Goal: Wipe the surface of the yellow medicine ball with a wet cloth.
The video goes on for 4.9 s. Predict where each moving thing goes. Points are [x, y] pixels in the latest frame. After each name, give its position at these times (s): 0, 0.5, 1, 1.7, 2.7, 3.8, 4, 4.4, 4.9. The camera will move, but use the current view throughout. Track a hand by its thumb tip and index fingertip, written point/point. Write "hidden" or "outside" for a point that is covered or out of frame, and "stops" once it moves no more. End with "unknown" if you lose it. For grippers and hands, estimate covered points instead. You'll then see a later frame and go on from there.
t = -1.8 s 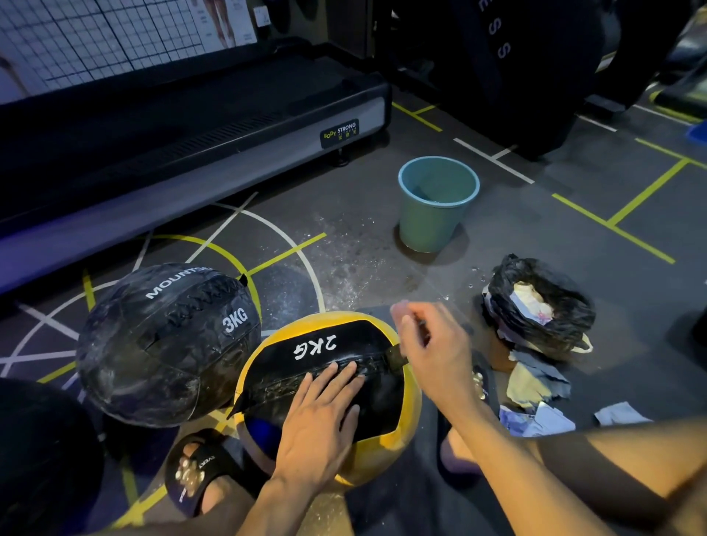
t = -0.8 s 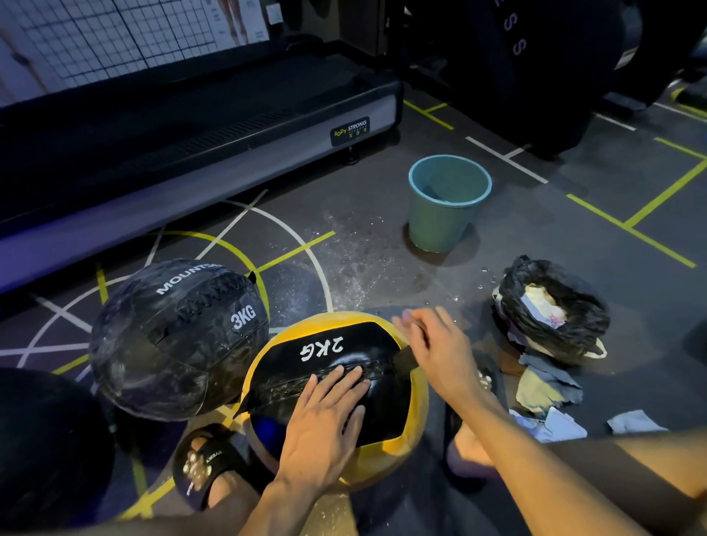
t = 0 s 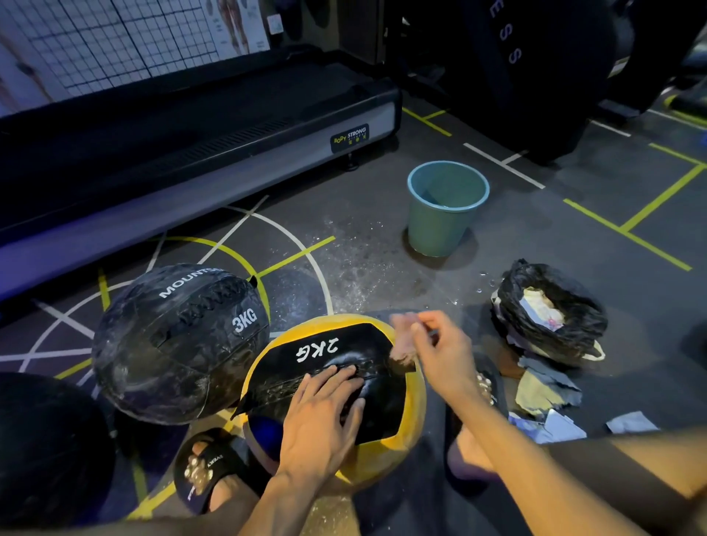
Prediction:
yellow and black 2KG medicine ball: [334, 401] [334, 402] [336, 403] [329, 410] [329, 419] [353, 418] stops
small pink cloth: [403, 336] [398, 377] [430, 370] [383, 392] [354, 364] [350, 349] [318, 370] [390, 366] [333, 332]
left hand: [361, 397]/[362, 381] [390, 371]/[367, 377] [370, 370]/[366, 371] [357, 383]/[357, 387] [363, 421]/[371, 404] [312, 408]/[306, 392] [313, 405]/[306, 391] [302, 380]/[301, 362] [309, 394]/[304, 374]
right hand: [416, 325]/[412, 325] [399, 365]/[396, 367] [443, 363]/[435, 361] [390, 412]/[385, 402] [362, 363]/[354, 361] [355, 355]/[342, 353] [331, 374]/[317, 374] [387, 364]/[388, 374] [338, 335]/[328, 337]

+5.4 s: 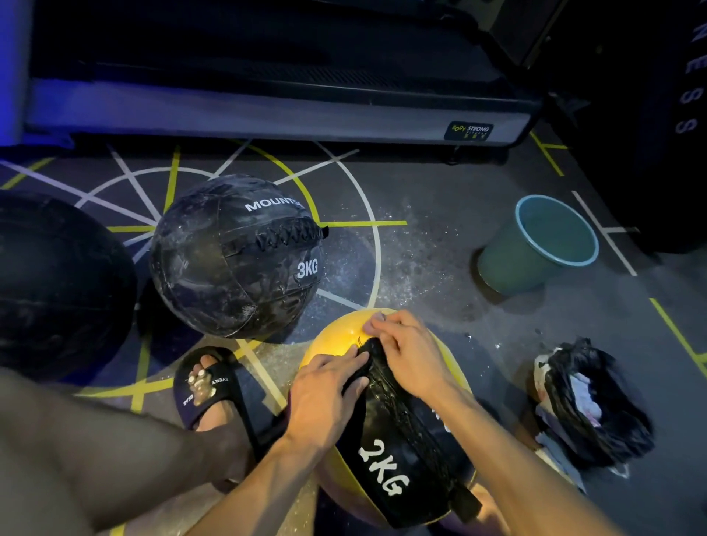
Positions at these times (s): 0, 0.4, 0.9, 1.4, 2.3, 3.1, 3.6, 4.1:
yellow and black 2KG medicine ball: [389, 418] [393, 412] [401, 409] [400, 407] [394, 417] [397, 420] stops
small pink cloth: [373, 325] [369, 321] [400, 305] [388, 316] [367, 314] [366, 316] [364, 317] hidden
left hand: [365, 378]/[366, 354] [376, 371]/[373, 339] [388, 373]/[391, 336] [386, 370]/[387, 331] [371, 402]/[381, 370] [373, 411]/[388, 373] [379, 407]/[393, 370] [373, 408]/[390, 371]
right hand: [389, 332]/[371, 325] [385, 325]/[364, 321] [390, 301]/[398, 310] [399, 323]/[391, 321] [368, 315]/[365, 319] [339, 361]/[335, 367] [362, 315]/[364, 322] [333, 373]/[324, 382]

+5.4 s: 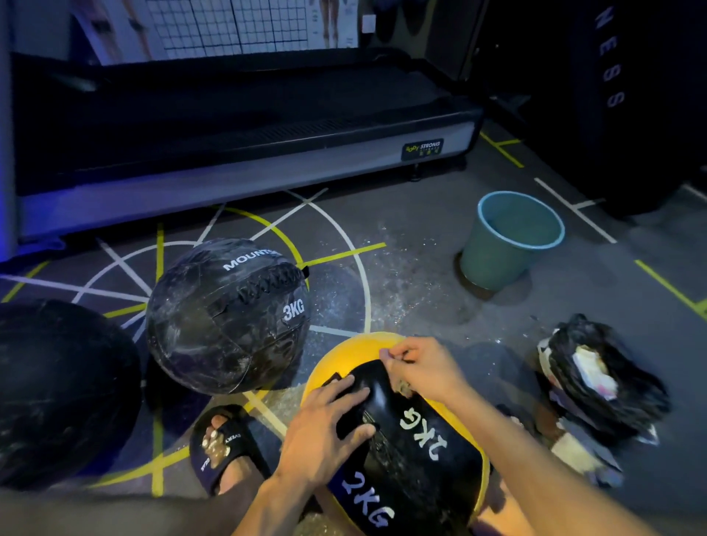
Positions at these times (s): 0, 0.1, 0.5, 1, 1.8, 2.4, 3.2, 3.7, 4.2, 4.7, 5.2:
yellow and black 2KG medicine ball: [395, 440] [394, 440] [396, 433] [395, 434] [387, 435] [391, 436] [389, 436] [385, 437] [378, 432] [377, 425] [379, 422]
small pink cloth: [393, 372] [357, 352] [426, 354] [399, 350] [452, 375] [423, 377] [442, 361] [375, 342] [407, 357] [489, 390] [461, 396]
left hand: [377, 427]/[369, 386] [378, 428]/[370, 390] [375, 427]/[369, 389] [369, 428]/[364, 390] [360, 443]/[335, 413] [385, 443]/[374, 393] [390, 448]/[376, 403] [387, 442]/[372, 405] [373, 436]/[358, 393] [356, 414]/[343, 376] [359, 412]/[344, 375]
right hand: [383, 354]/[393, 367] [351, 350]/[356, 360] [421, 344]/[432, 370] [400, 347]/[403, 370] [455, 370]/[456, 394] [424, 376]/[419, 384] [440, 357]/[444, 378] [375, 340]/[377, 354] [409, 355]/[410, 375] [486, 370]/[488, 388] [457, 388]/[458, 399]

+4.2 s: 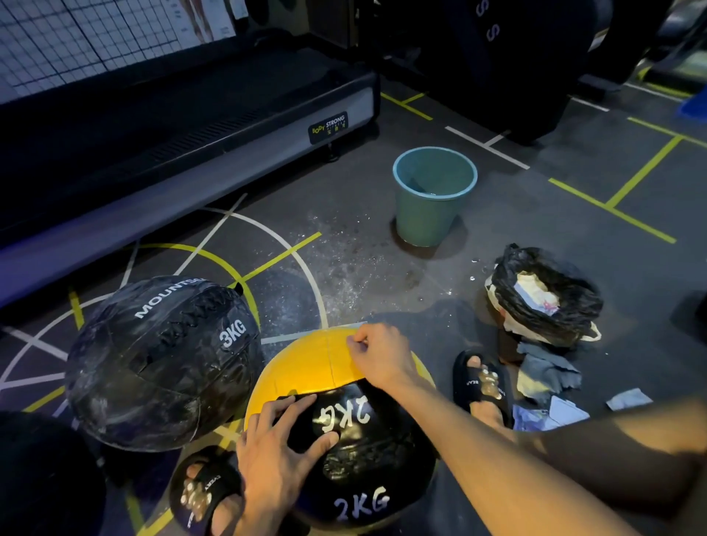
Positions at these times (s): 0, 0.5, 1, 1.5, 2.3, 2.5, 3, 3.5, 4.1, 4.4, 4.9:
yellow and black 2KG medicine ball: [342, 427] [339, 421] [341, 417] [345, 410] [353, 429] [350, 428] [347, 431] [343, 432] [341, 421] [343, 409] [344, 397]
small pink cloth: [353, 344] [438, 347] [416, 361] [427, 365] [428, 377] [390, 348] [350, 338] [365, 330] [429, 371] [405, 337] [421, 347]
left hand: [335, 434]/[315, 395] [312, 419]/[293, 385] [316, 417]/[296, 384] [318, 398]/[299, 371] [346, 413]/[305, 368] [340, 416]/[298, 376] [347, 422]/[302, 381] [346, 424]/[300, 384] [333, 392]/[295, 364] [333, 368]/[295, 345] [357, 406]/[329, 341]
right hand: [355, 340]/[361, 359] [430, 329]/[437, 345] [411, 355]/[414, 365] [422, 366]/[425, 369] [424, 363]/[426, 378] [385, 340]/[384, 347] [345, 335]/[348, 345] [364, 332]/[361, 337] [425, 367]/[425, 366] [416, 346]/[405, 336] [428, 362]/[421, 354]

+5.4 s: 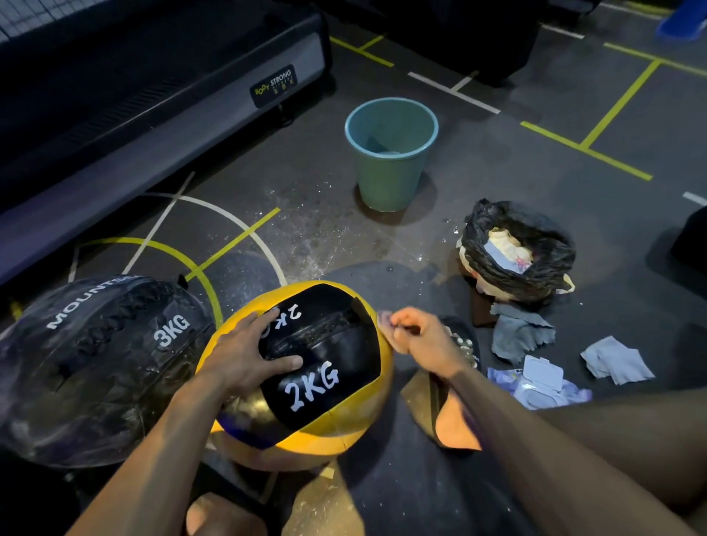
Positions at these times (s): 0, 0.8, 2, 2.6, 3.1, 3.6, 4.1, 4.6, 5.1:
yellow and black 2KG medicine ball: [295, 374] [298, 361] [297, 357] [305, 361] [306, 364] [306, 370] [307, 370] [304, 370] [300, 353]
small pink cloth: [391, 329] [386, 321] [337, 284] [339, 279] [353, 283] [332, 285] [335, 284] [341, 288] [309, 274]
left hand: [304, 359]/[276, 305] [268, 360]/[255, 327] [266, 347]/[254, 315] [272, 356]/[264, 320] [278, 363]/[270, 324] [288, 370]/[278, 326] [290, 372]/[243, 323] [294, 365]/[237, 314] [281, 340]/[230, 297]
right hand: [396, 334]/[390, 329] [394, 331]/[390, 327] [331, 284]/[332, 281] [328, 266]/[332, 270] [340, 265]/[349, 271] [317, 282]/[324, 283] [328, 281]/[330, 282] [342, 283]/[339, 282] [311, 262]/[290, 261]

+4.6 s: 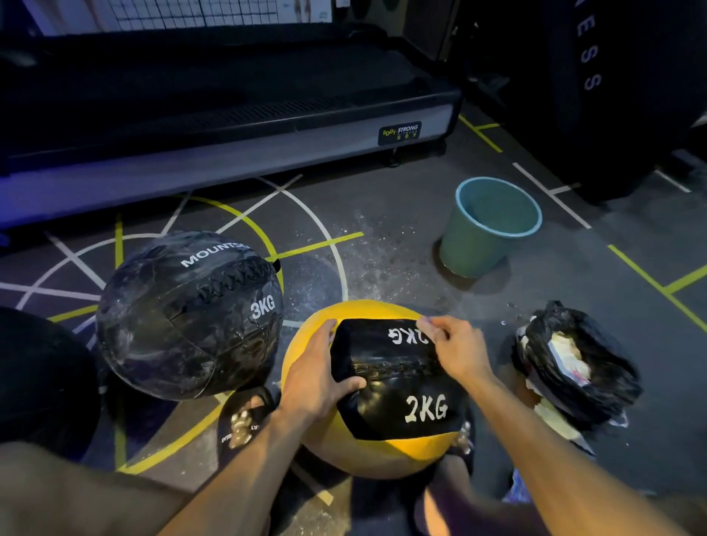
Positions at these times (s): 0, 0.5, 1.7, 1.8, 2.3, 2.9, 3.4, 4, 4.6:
yellow and black 2KG medicine ball: [373, 388] [372, 371] [367, 236] [363, 238] [359, 246] stops
small pink cloth: [426, 328] [406, 305] [439, 224] [431, 230] [375, 229] [388, 219] [375, 226] stops
left hand: [367, 379]/[333, 313] [361, 351]/[328, 296] [374, 225]/[353, 237] [364, 231]/[346, 244] [362, 246]/[348, 257] [354, 244]/[346, 254] stops
right hand: [431, 325]/[424, 322] [412, 295]/[395, 287] [436, 221]/[429, 210] [429, 230]/[424, 217] [380, 225]/[384, 212] [382, 223]/[374, 209] [375, 242]/[372, 222] [376, 237]/[379, 238] [374, 226]/[378, 236]

